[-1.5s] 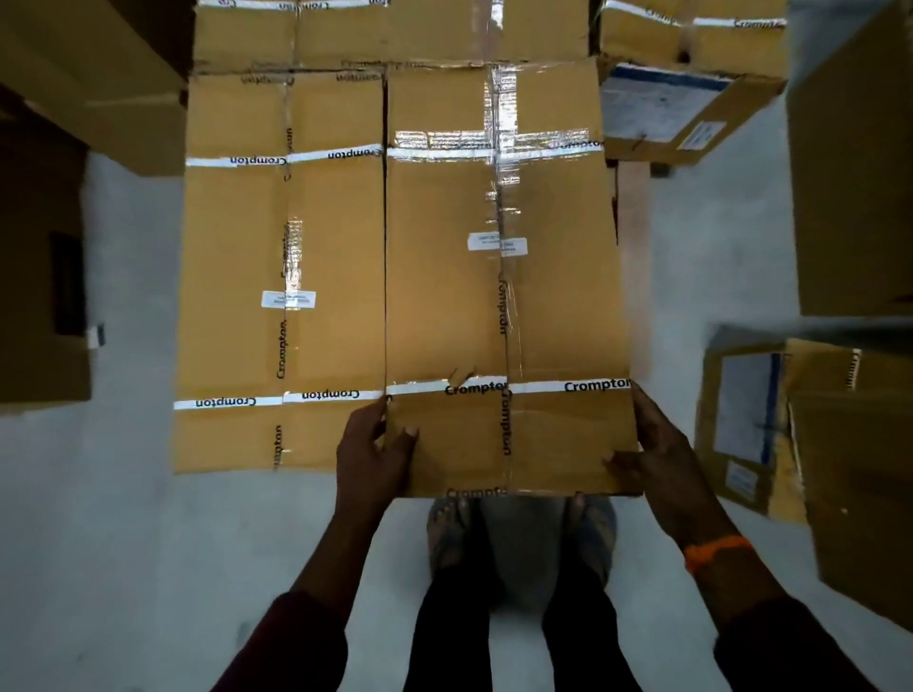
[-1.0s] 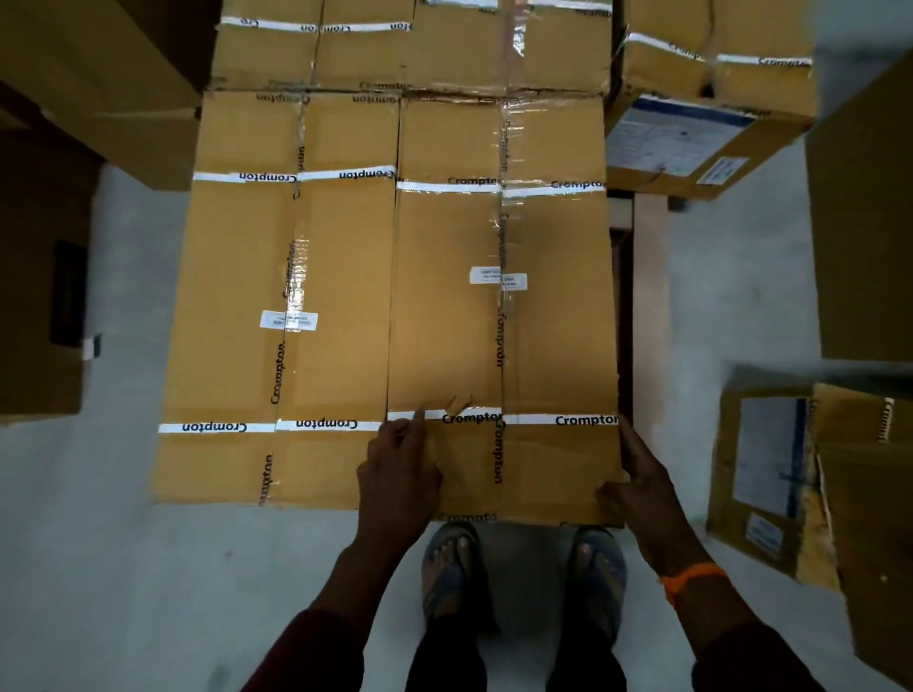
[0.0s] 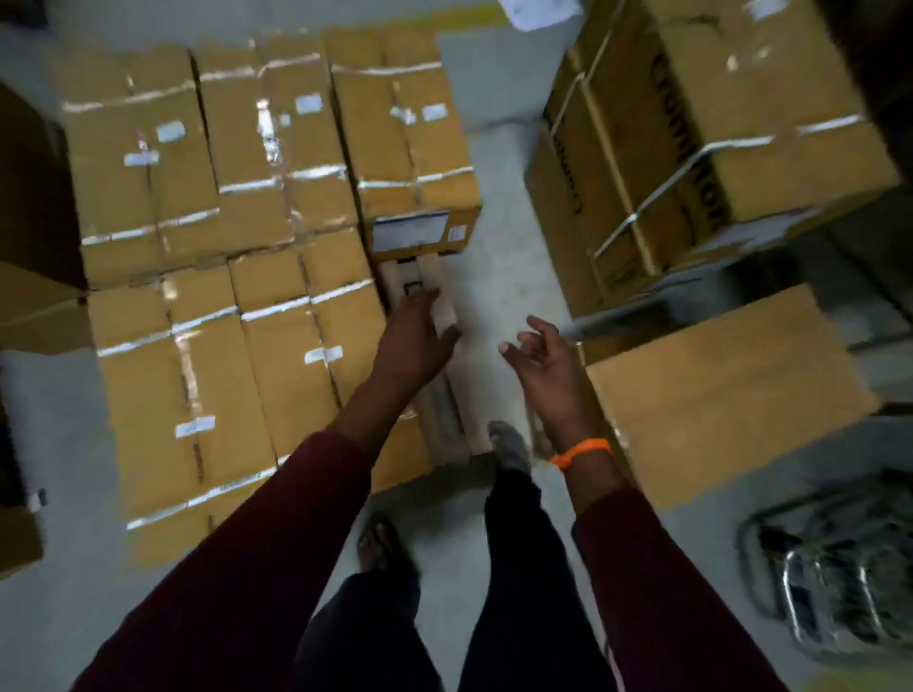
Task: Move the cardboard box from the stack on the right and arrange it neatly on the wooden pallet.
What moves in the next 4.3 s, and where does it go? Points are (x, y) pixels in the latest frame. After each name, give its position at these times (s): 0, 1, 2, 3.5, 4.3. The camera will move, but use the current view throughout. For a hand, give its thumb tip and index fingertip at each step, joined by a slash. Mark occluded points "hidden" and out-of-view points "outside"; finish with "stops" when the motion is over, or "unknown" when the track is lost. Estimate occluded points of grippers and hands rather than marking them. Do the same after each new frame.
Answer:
Crompton carton with pink tape and broken strap: (742, 121) (748, 92) (496, 312) (465, 336) (455, 298)
left hand: (455, 334)/(430, 298) (700, 123)/(666, 118) (431, 389)/(415, 383) (431, 424)/(409, 407) (596, 260)/(585, 243)
right hand: (499, 350)/(522, 323) (810, 135)/(801, 163) (578, 358)/(594, 349) (522, 388)/(542, 359) (657, 257)/(681, 239)

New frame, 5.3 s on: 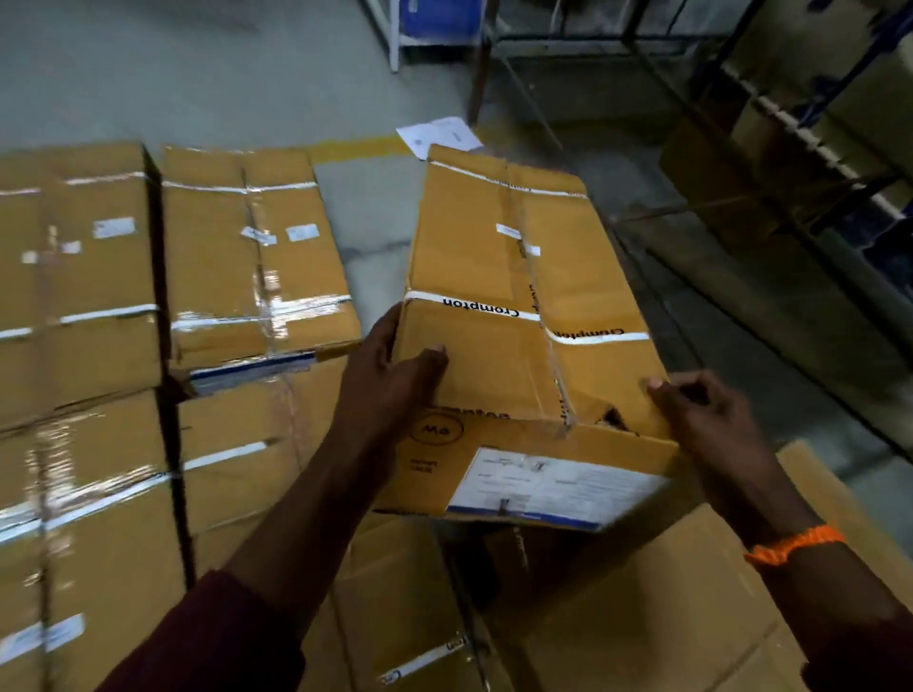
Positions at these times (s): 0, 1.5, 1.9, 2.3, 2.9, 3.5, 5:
Crompton carton with dented, torn end: (521, 321) outside outside outside outside outside outside
right hand: (644, 378)/(652, 390) outside outside outside outside outside unknown

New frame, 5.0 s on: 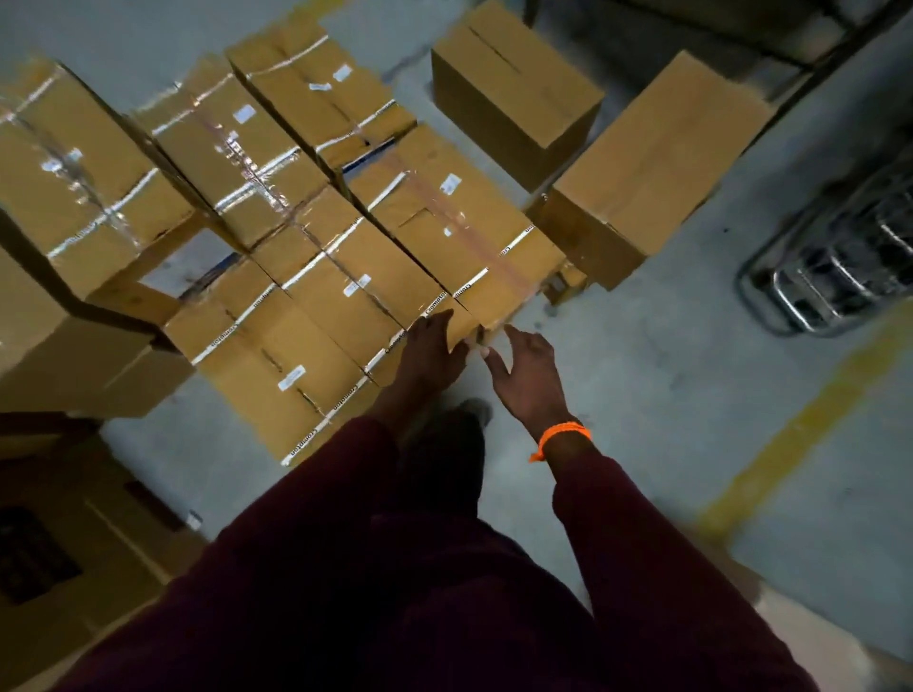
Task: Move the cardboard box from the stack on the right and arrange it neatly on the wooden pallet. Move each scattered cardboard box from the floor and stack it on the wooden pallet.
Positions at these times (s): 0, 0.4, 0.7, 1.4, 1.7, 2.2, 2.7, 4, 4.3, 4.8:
plain carton with loose flaps: (514, 88) (514, 88) (514, 88) (514, 88) (508, 97) (523, 87) (541, 80) (254, 84) (200, 69) (220, 98)
left hand: (465, 344)/(446, 317) (559, 223)/(529, 212) (611, 137)/(588, 130) (571, 96)/(552, 103) (551, 123)/(540, 134) (519, 36)/(509, 44) outside (153, 103)/(133, 107) (137, 104)/(99, 116) (179, 130)/(143, 132)
right hand: (487, 349)/(508, 327) (593, 215)/(599, 208) (668, 121)/(670, 117) (602, 67)/(609, 70) (570, 88)/(581, 97) (579, 15)/(577, 28) outside (305, 13)/outside (270, 29)/outside (285, 81)/(255, 48)

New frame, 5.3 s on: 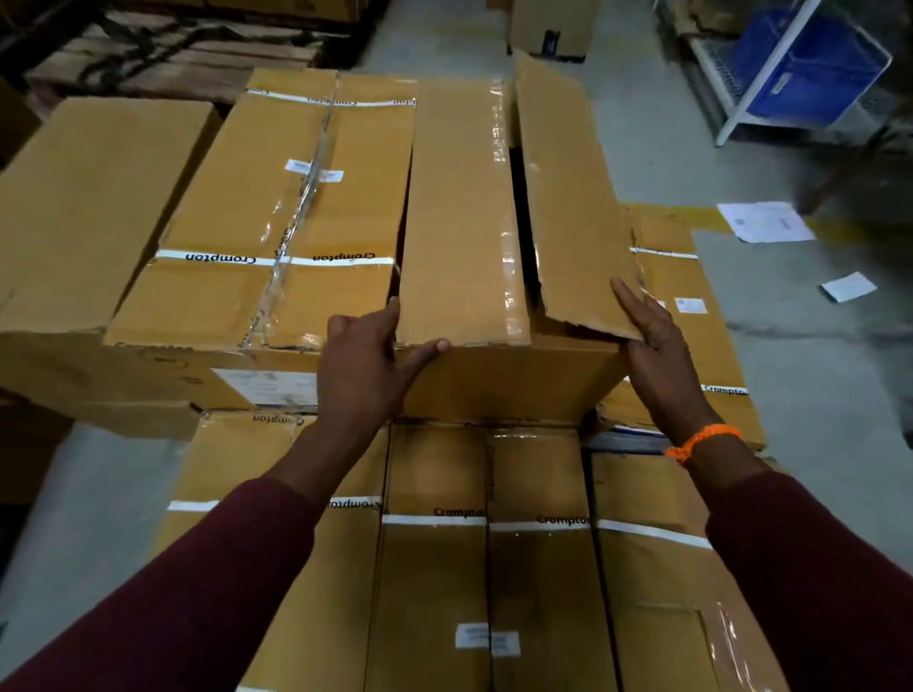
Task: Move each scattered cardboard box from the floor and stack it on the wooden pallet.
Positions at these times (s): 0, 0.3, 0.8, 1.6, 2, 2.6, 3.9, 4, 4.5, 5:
plain carton with loose flaps: (506, 243) (499, 240) (501, 240) (435, 238) stops
plain taped carton: outside outside outside outside outside outside (692, 273) (687, 276) (681, 274) (689, 281)
left hand: (443, 341)/(398, 297) (412, 378)/(354, 307) (365, 374)/(366, 319) outside outside outside (732, 323)/(692, 302) (736, 325)/(692, 310) (758, 351)/(682, 343) (742, 386)/(670, 365)
right hand: (621, 339)/(614, 284) (583, 347)/(599, 295) (566, 380)/(602, 304) outside outside outside (900, 352)/(885, 341) (910, 351)/(886, 343) (877, 409)/(885, 368) (895, 447)/outside

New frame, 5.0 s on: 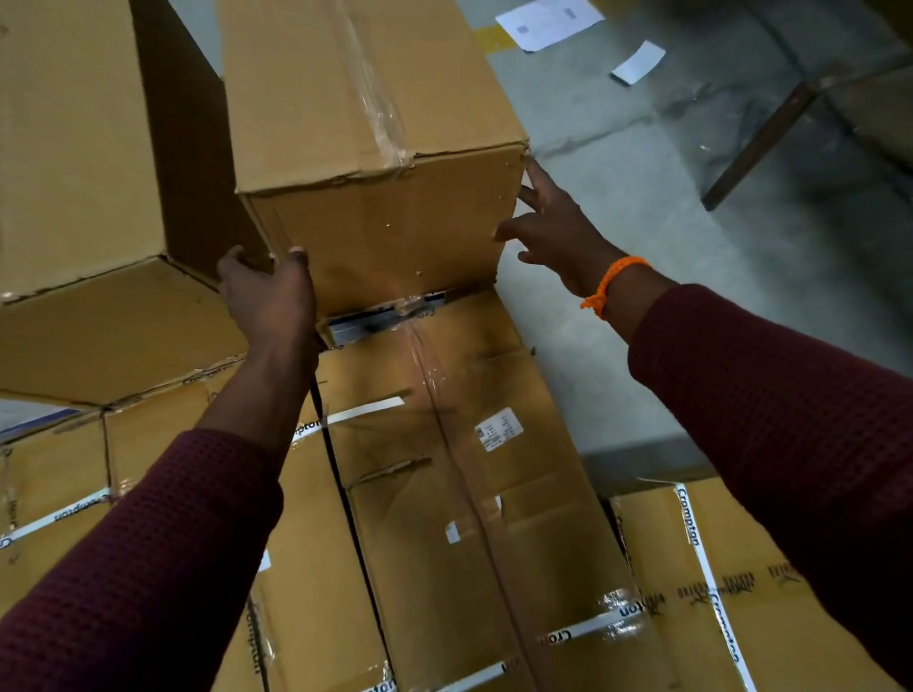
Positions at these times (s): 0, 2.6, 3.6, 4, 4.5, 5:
plain taped carton: (374, 128) (282, 131) (272, 40) (287, 87) stops
left hand: (298, 240)/(250, 245) (421, 18)/outside (406, 8)/outside (16, 232)/outside unknown
right hand: (495, 236)/(521, 160) (410, 113)/(404, 147) (428, 50)/(436, 80) (137, 121)/(213, 73) unknown

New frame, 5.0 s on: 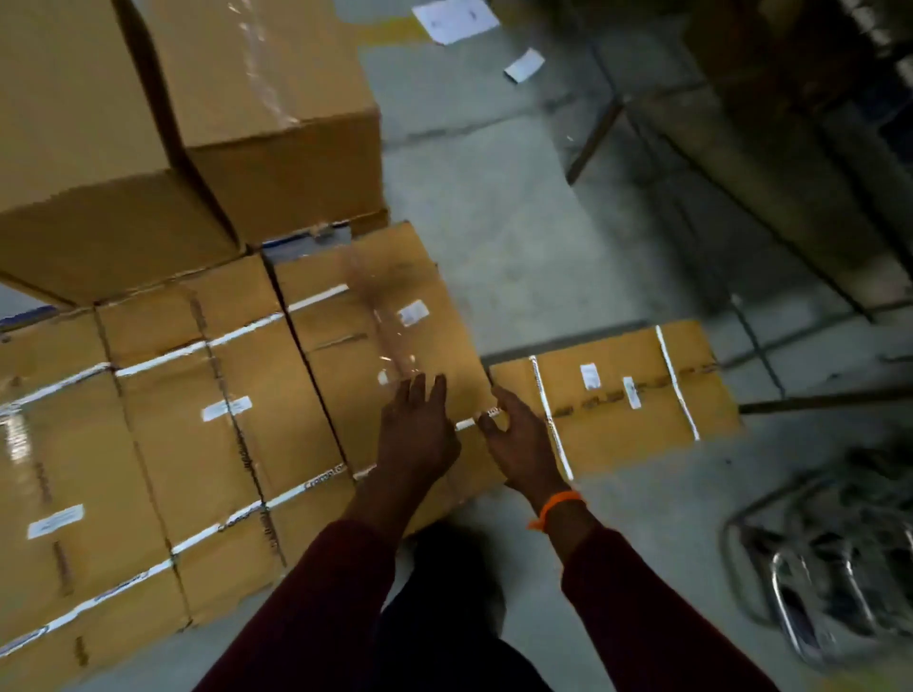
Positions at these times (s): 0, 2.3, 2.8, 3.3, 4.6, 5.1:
Crompton carton with pink tape and broken strap: (388, 357) (388, 357) (388, 357) (388, 357) (425, 381) (398, 347)
Crompton carton with black-printed tape: (621, 397) hidden hidden hidden (51, 511) (51, 511)

